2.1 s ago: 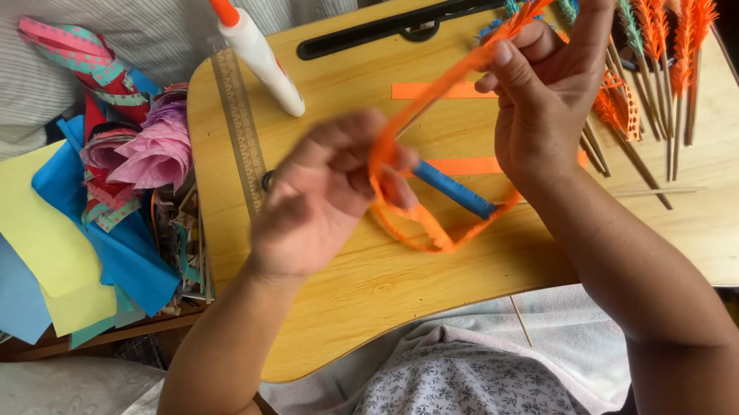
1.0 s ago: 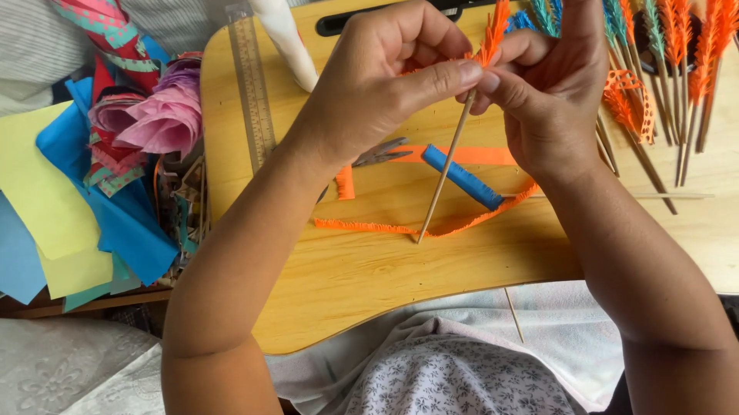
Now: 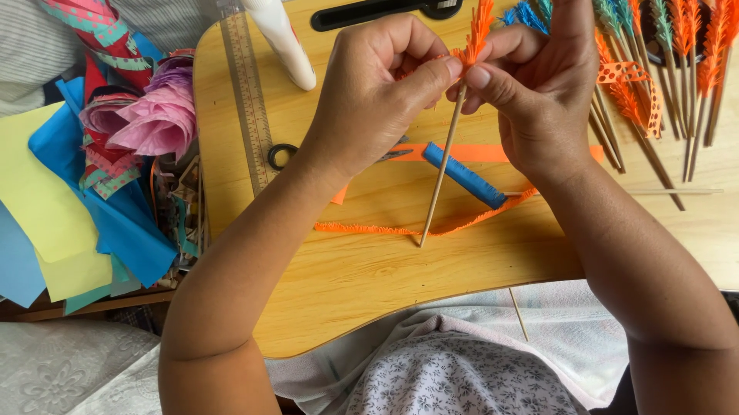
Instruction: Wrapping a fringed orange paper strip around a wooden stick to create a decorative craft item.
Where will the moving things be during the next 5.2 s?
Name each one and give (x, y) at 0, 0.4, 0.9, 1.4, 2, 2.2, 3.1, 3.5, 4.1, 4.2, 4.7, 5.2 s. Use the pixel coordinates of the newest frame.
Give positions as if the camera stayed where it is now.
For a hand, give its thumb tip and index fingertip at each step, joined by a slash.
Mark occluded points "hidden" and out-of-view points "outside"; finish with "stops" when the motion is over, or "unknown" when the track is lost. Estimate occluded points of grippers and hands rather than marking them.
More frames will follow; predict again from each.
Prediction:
wooden stick with orange fringed tip: (456, 118) (456, 116) (453, 111) (459, 110) (461, 107) (463, 107) (465, 104) (465, 105) (465, 105) (464, 105) (464, 105) (455, 105)
fringed orange paper strip: (453, 54) (413, 71) (412, 69) (412, 68) (415, 69) (416, 69) (425, 61) (426, 62) (421, 66) (420, 67) (416, 69) (409, 72)
left hand: (459, 62)/(447, 77) (458, 59)/(444, 76) (456, 52)/(443, 70) (457, 51)/(445, 67) (460, 49)/(449, 64) (465, 50)/(452, 66) (445, 58)/(426, 12) (445, 60)/(427, 14) (448, 59)/(427, 19) (447, 60)/(426, 19) (442, 62)/(422, 23) (439, 61)/(415, 24)
right hand: (464, 76)/outside (458, 94)/outside (458, 89)/outside (457, 83)/outside (455, 90)/outside (458, 85)/outside (467, 81)/outside (466, 82)/outside (466, 82)/outside (467, 83)/outside (465, 83)/outside (450, 94)/(463, 57)

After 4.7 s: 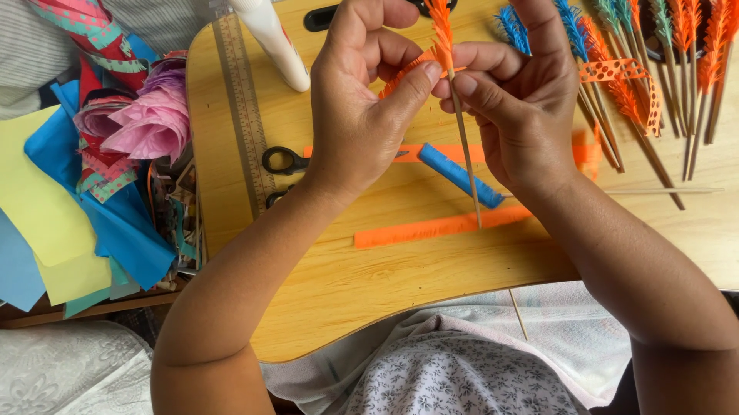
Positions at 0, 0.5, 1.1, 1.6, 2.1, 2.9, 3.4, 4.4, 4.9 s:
wooden stick with orange fringed tip: (457, 106) (448, 106) (456, 97) (460, 102) (484, 94) (467, 82) (464, 99) (454, 96) (457, 96)
fringed orange paper strip: (406, 71) (400, 74) (403, 76) (406, 72) (442, 67) (422, 91) (415, 96) (414, 90) (414, 89)
left hand: (432, 64)/(411, 24) (430, 62)/(405, 26) (433, 65)/(408, 28) (435, 62)/(408, 23) (443, 93)/(412, 41) (424, 116)/(414, 132) (408, 106)/(407, 123) (406, 104)/(403, 122) (405, 103)/(402, 119)
right hand: (458, 84)/outside (443, 95)/(455, 57) (454, 79)/(455, 68) (448, 83)/(459, 54) (477, 59)/(482, 33) (456, 75)/(464, 47) (453, 77)/(465, 57) (452, 77)/(458, 60) (453, 79)/(461, 69)

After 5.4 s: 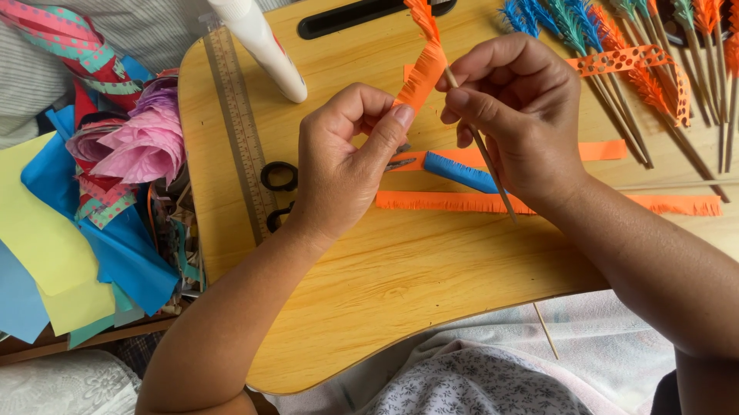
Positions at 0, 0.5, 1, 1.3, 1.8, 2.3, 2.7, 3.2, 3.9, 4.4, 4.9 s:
wooden stick with orange fringed tip: (460, 99) (457, 99) (456, 99) (456, 97) (457, 98) (454, 98) (451, 100) (449, 102) (439, 104) (436, 106) (439, 113)
right hand: (445, 96)/(464, 78) (448, 90)/(454, 60) (449, 90)/(454, 58) (449, 91)/(460, 57) (451, 93)/(449, 66) (454, 95)/(448, 65) (454, 93)/(466, 95) (439, 106)/(461, 96) (441, 106)/(450, 95) (442, 105)/(445, 93) (444, 109)/(442, 98)

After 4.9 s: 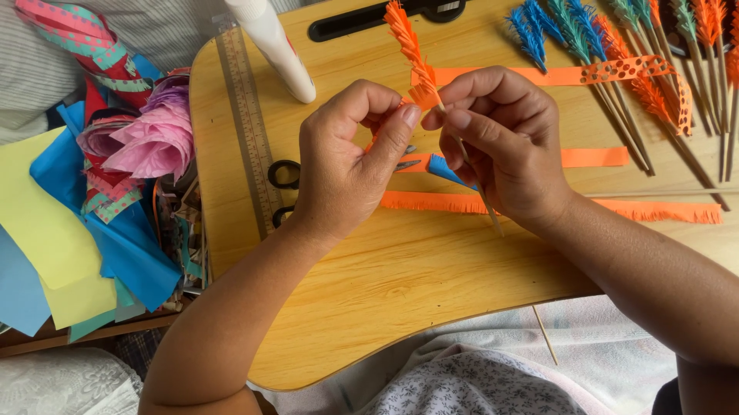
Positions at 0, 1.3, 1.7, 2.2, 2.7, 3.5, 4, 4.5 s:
wooden stick with orange fringed tip: (446, 115) (434, 121) (435, 120) (435, 119) (435, 113) (477, 93) (493, 76) (500, 69)
fringed orange paper strip: (418, 100) (404, 106) (405, 105) (409, 101) (408, 103) (423, 100) (431, 92) (427, 80)
left hand: (412, 107)/(405, 125) (411, 109)/(408, 126) (410, 107)/(411, 123) (412, 108)/(408, 125) (413, 111)/(409, 116) (427, 133)/(413, 103) (418, 126)/(405, 126) (409, 117)/(402, 94)
right hand: (451, 112)/(448, 101) (437, 125)/(448, 111) (437, 125)/(454, 102) (433, 123)/(443, 115) (440, 116)/(435, 98) (469, 83)/(474, 54) (489, 63)/(494, 31) (491, 59)/(503, 23)

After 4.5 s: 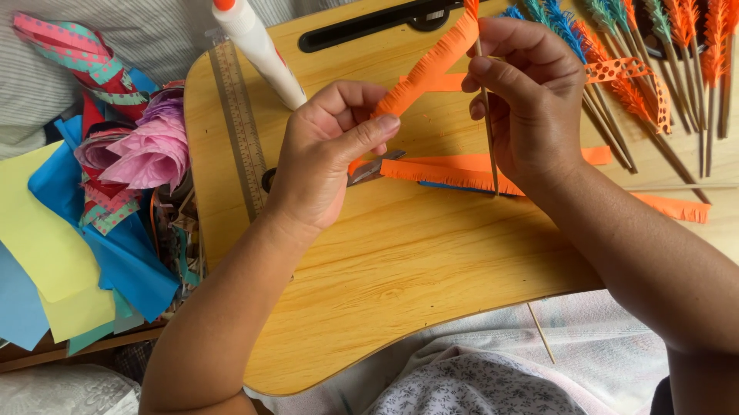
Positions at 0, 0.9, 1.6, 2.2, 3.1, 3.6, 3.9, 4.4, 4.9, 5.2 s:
wooden stick with orange fringed tip: (482, 75) (483, 77) (482, 77) (481, 78) (476, 77) (473, 78) (472, 79) (437, 92) (413, 114) (413, 115)
fringed orange paper strip: (411, 88) (407, 79) (411, 79) (410, 78) (410, 80) (409, 81) (409, 79) (395, 123) (387, 109) (389, 108)
left hand: (395, 123)/(388, 101) (385, 110)/(358, 73) (388, 112)/(359, 75) (388, 110)/(361, 78) (389, 110)/(363, 78) (389, 110)/(362, 77) (389, 109)/(363, 78) (393, 114)/(391, 80) (400, 115)/(392, 123) (398, 115)/(393, 122)
right hand: (472, 66)/(482, 31) (477, 54)/(493, 30) (478, 52)/(497, 39) (473, 66)/(487, 51) (470, 63)/(476, 50) (470, 62)/(476, 49) (467, 61)/(480, 46) (441, 100)/(441, 77) (420, 125)/(418, 107) (420, 125)/(419, 109)

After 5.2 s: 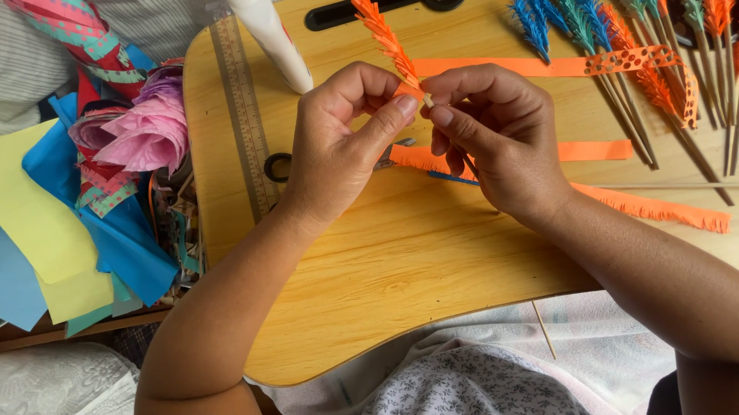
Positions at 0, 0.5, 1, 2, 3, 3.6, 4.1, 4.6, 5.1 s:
wooden stick with orange fringed tip: (427, 100) (425, 102) (425, 102) (480, 81) (506, 68) (507, 69) (501, 68) stops
fringed orange paper strip: (403, 92) (402, 91) (402, 89) (428, 92) (439, 87) (431, 74) (424, 67) stops
left hand: (412, 100)/(407, 107) (412, 97)/(406, 106) (409, 97)/(405, 103) (427, 123)/(418, 98) (427, 119)/(417, 130) (411, 108)/(396, 125) (402, 100)/(387, 120) (397, 100)/(380, 122) (399, 99)/(384, 117)
right hand: (435, 112)/(434, 94) (437, 111)/(429, 92) (438, 112)/(427, 88) (472, 68)/(475, 31) (507, 34)/outside (505, 38)/(504, 3) (478, 53)/(497, 9) (479, 49)/(494, 14) (482, 51)/(494, 14)

